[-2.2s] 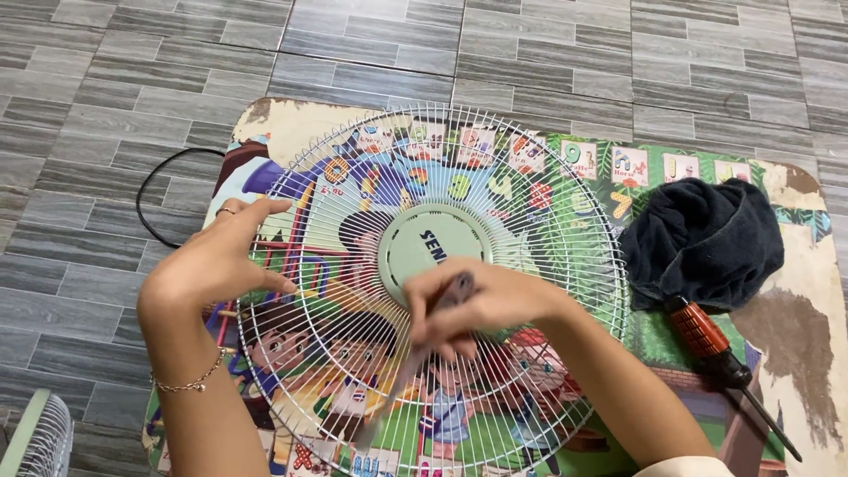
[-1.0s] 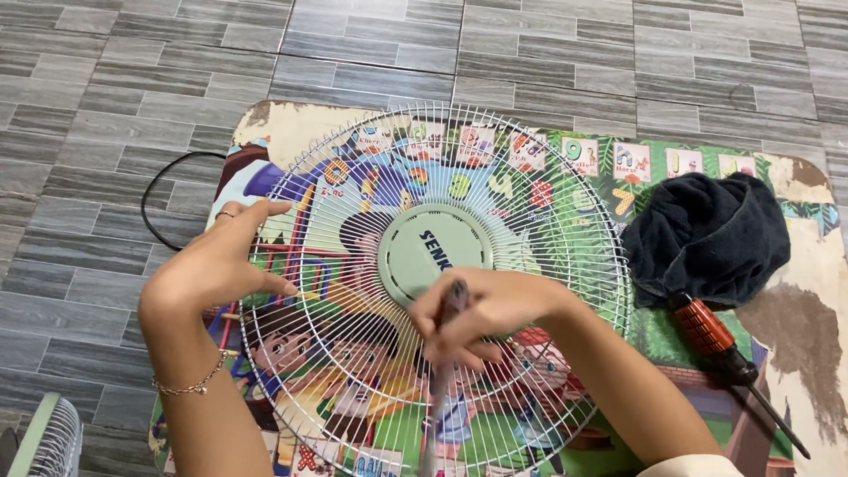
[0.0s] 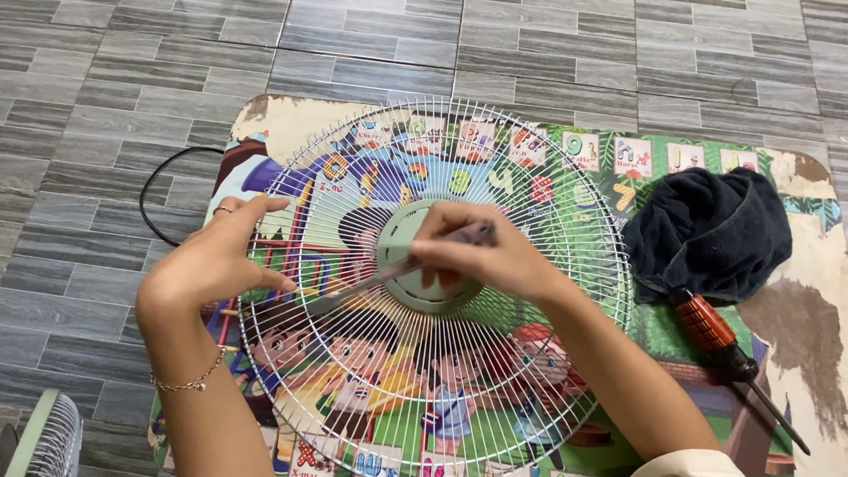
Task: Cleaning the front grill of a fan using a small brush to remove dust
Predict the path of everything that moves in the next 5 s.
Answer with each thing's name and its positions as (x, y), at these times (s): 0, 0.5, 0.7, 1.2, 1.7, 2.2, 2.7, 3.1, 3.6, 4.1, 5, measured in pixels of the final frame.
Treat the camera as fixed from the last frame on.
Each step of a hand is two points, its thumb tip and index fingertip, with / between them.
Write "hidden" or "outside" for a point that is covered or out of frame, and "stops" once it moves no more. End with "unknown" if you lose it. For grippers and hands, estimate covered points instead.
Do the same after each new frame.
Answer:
gray-purple toothbrush: (398, 269) (415, 258) (416, 227) (408, 268) (433, 300) (391, 323) (404, 309) (387, 347) (437, 274) (449, 198) (449, 181)
left hand: (283, 296)/(284, 202) (284, 294)/(283, 202) (283, 294)/(282, 202) (282, 294)/(282, 201) (291, 291)/(292, 205) (289, 294)/(292, 202) (294, 275)/(296, 206) (298, 265)/(293, 215) (293, 271)/(288, 218) (290, 269)/(287, 208) (284, 270)/(283, 211)
right hand: (417, 255)/(422, 267) (428, 224)/(428, 251) (438, 205)/(430, 228) (423, 245)/(421, 268) (411, 263)/(424, 288) (413, 287)/(416, 308) (427, 265)/(419, 280) (404, 299)/(417, 323) (428, 246)/(429, 263) (462, 185)/(453, 205) (468, 172)/(457, 188)

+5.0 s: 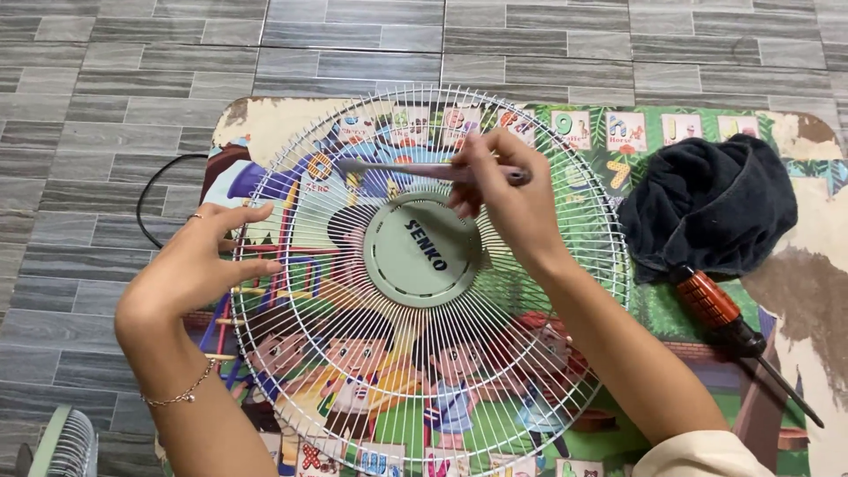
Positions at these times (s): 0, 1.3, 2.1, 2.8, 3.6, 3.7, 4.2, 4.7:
gray-purple toothbrush: (431, 171) (470, 204) (422, 310) (428, 230) (382, 282) (417, 164) (372, 275) (441, 435)
left hand: (274, 273)/(269, 213) (282, 268)/(270, 195) (280, 162)/(284, 143) (272, 155)/(277, 144) (265, 155)/(281, 134) stops
right hand: (449, 160)/(440, 177) (471, 171)/(475, 201) (440, 233)/(448, 260) (458, 177)/(461, 193) (399, 222)/(412, 245) (417, 160)/(423, 185) (366, 255)/(372, 266) (429, 396)/(436, 412)

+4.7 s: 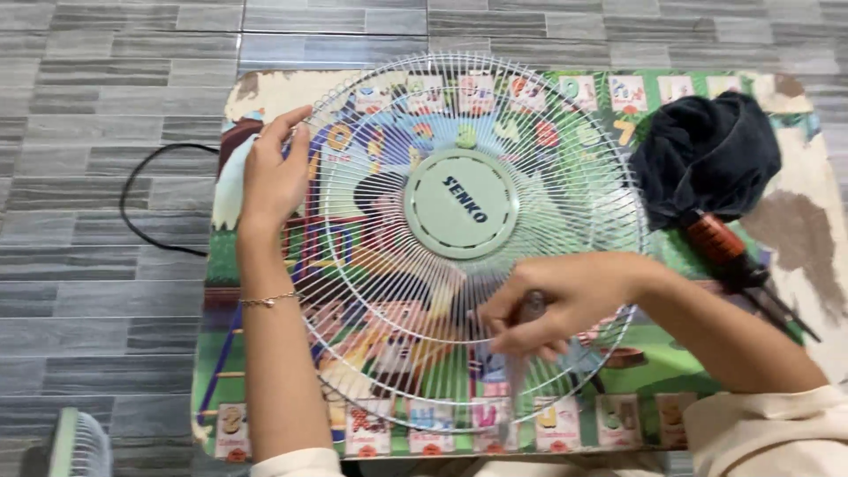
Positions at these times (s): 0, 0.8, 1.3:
gray-purple toothbrush: (517, 364) (416, 68) (425, 74)
right hand: (501, 331)/(507, 346) (433, 22)/(421, 56) (435, 39)/(428, 67)

